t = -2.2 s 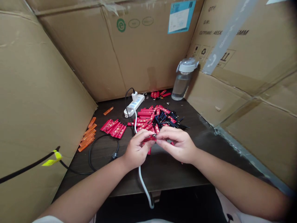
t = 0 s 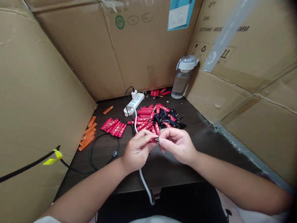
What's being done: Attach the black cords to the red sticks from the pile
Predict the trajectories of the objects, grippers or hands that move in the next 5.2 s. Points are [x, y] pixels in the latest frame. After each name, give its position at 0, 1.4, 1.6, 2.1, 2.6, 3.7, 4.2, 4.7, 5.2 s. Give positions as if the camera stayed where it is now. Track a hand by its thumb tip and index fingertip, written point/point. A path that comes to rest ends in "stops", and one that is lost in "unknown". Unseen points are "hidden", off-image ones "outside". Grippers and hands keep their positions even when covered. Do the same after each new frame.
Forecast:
red lighter body: [152, 140] [140, 130] [141, 132] [143, 134] [143, 133] [146, 138] [149, 138] stops
small black part: hidden hidden hidden hidden [165, 125] [164, 125] [162, 127] [156, 134] [155, 135]
left hand: [156, 143]/[162, 138] [146, 131]/[142, 127] [147, 133]/[145, 128] [150, 135]/[148, 132] [150, 134]/[148, 133] [151, 139]/[152, 138] [154, 141]/[156, 138] [156, 140]/[157, 136] [156, 141]/[159, 134]
right hand: [159, 140]/[161, 143] [180, 135]/[177, 133] [176, 137]/[171, 135] [172, 139]/[165, 137] [167, 128]/[166, 129] [165, 126]/[163, 123] [164, 130]/[163, 125] [157, 138]/[157, 135] [157, 138]/[156, 137]

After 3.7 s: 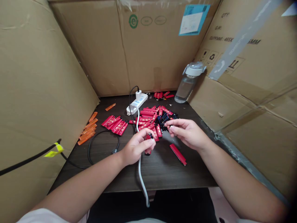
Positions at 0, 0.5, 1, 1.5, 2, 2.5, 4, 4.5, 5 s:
red lighter body: [149, 138] [152, 139] [153, 138] [154, 138] [148, 142] [139, 138] stops
small black part: [168, 127] [166, 129] [159, 135] [159, 136] [154, 138] [187, 110] hidden hidden hidden
left hand: [155, 140]/[155, 139] [157, 142]/[159, 139] [158, 142]/[160, 138] [159, 142]/[161, 136] [159, 143]/[156, 145] [149, 137]/[142, 146] [147, 135]/[140, 144] stops
right hand: [169, 129]/[167, 125] [168, 132]/[167, 127] [160, 139]/[161, 137] [160, 140]/[159, 138] [163, 142]/[154, 141] [189, 106]/[186, 112] [176, 121]/[171, 119] [172, 121]/[167, 119] [173, 121]/[168, 121]

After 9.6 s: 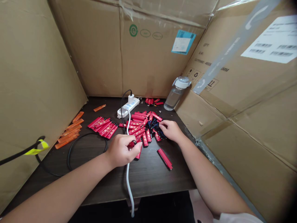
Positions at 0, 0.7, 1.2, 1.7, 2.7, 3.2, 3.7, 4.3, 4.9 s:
red lighter body: [131, 145] [133, 147] [135, 146] [139, 139] [129, 133] [130, 135] [132, 140] [138, 148] [139, 147]
small black part: hidden [156, 128] [153, 133] [144, 132] hidden hidden hidden hidden [147, 137]
left hand: [140, 143]/[130, 151] [140, 132]/[138, 145] [139, 130]/[146, 149] [138, 126]/[142, 142] [128, 121]/[134, 136] [129, 122]/[133, 138] [134, 126]/[136, 143] [142, 132]/[147, 151] [142, 134]/[147, 151]
right hand: [160, 125]/[158, 127] [159, 130]/[159, 125] [155, 135]/[154, 130] [146, 134]/[144, 131] outside [138, 207]/[132, 208] [182, 184]/[177, 182] [160, 144]/[159, 139] [148, 139]/[149, 137]

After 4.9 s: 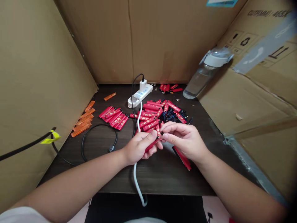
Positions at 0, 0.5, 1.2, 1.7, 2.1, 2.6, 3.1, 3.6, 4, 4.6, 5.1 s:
red lighter body: [151, 144] [150, 142] [151, 142] [151, 141] [151, 141] [151, 141] [151, 141] [151, 141] [143, 138] stops
left hand: [155, 129]/[161, 148] [155, 127]/[159, 145] [156, 128]/[159, 146] [156, 127]/[159, 146] [156, 126]/[159, 145] [156, 127]/[159, 145] [157, 127]/[159, 146] [154, 127]/[159, 145] [158, 140]/[154, 144] [161, 139]/[161, 133] [160, 140]/[161, 136]
right hand: [164, 137]/[164, 134] [190, 123]/[187, 124] [182, 133]/[183, 138] [183, 134]/[182, 136] [183, 135]/[181, 136] [184, 135]/[184, 140] [183, 136]/[185, 141] [180, 131]/[184, 137] [160, 129]/[165, 134] [160, 134]/[164, 140] [160, 137]/[163, 141]

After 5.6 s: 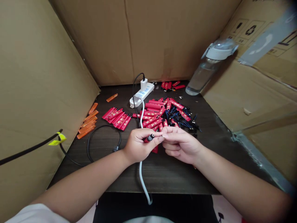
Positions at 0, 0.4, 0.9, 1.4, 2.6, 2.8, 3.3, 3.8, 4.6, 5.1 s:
red lighter body: [149, 139] [146, 132] [150, 136] [147, 133] [154, 140] [156, 141] [157, 143] [155, 142] [152, 144] [152, 142]
small black part: hidden hidden hidden hidden hidden hidden hidden [177, 129] [170, 126] [167, 130]
left hand: [164, 138]/[164, 138] [162, 135]/[160, 139] [165, 141]/[160, 147] [162, 138]/[160, 142] [165, 145]/[165, 139] [165, 146]/[166, 140] [167, 149]/[166, 142] [165, 147]/[166, 140] [157, 129]/[161, 147] [157, 130]/[161, 145]
right hand: [163, 136]/[166, 137] [166, 131]/[172, 134] [160, 137]/[162, 140] [165, 136]/[165, 139] [167, 140]/[165, 144] [167, 142]/[164, 145] [163, 141]/[168, 145] [175, 131]/[166, 128] [172, 124]/[169, 126] [169, 134]/[166, 125]

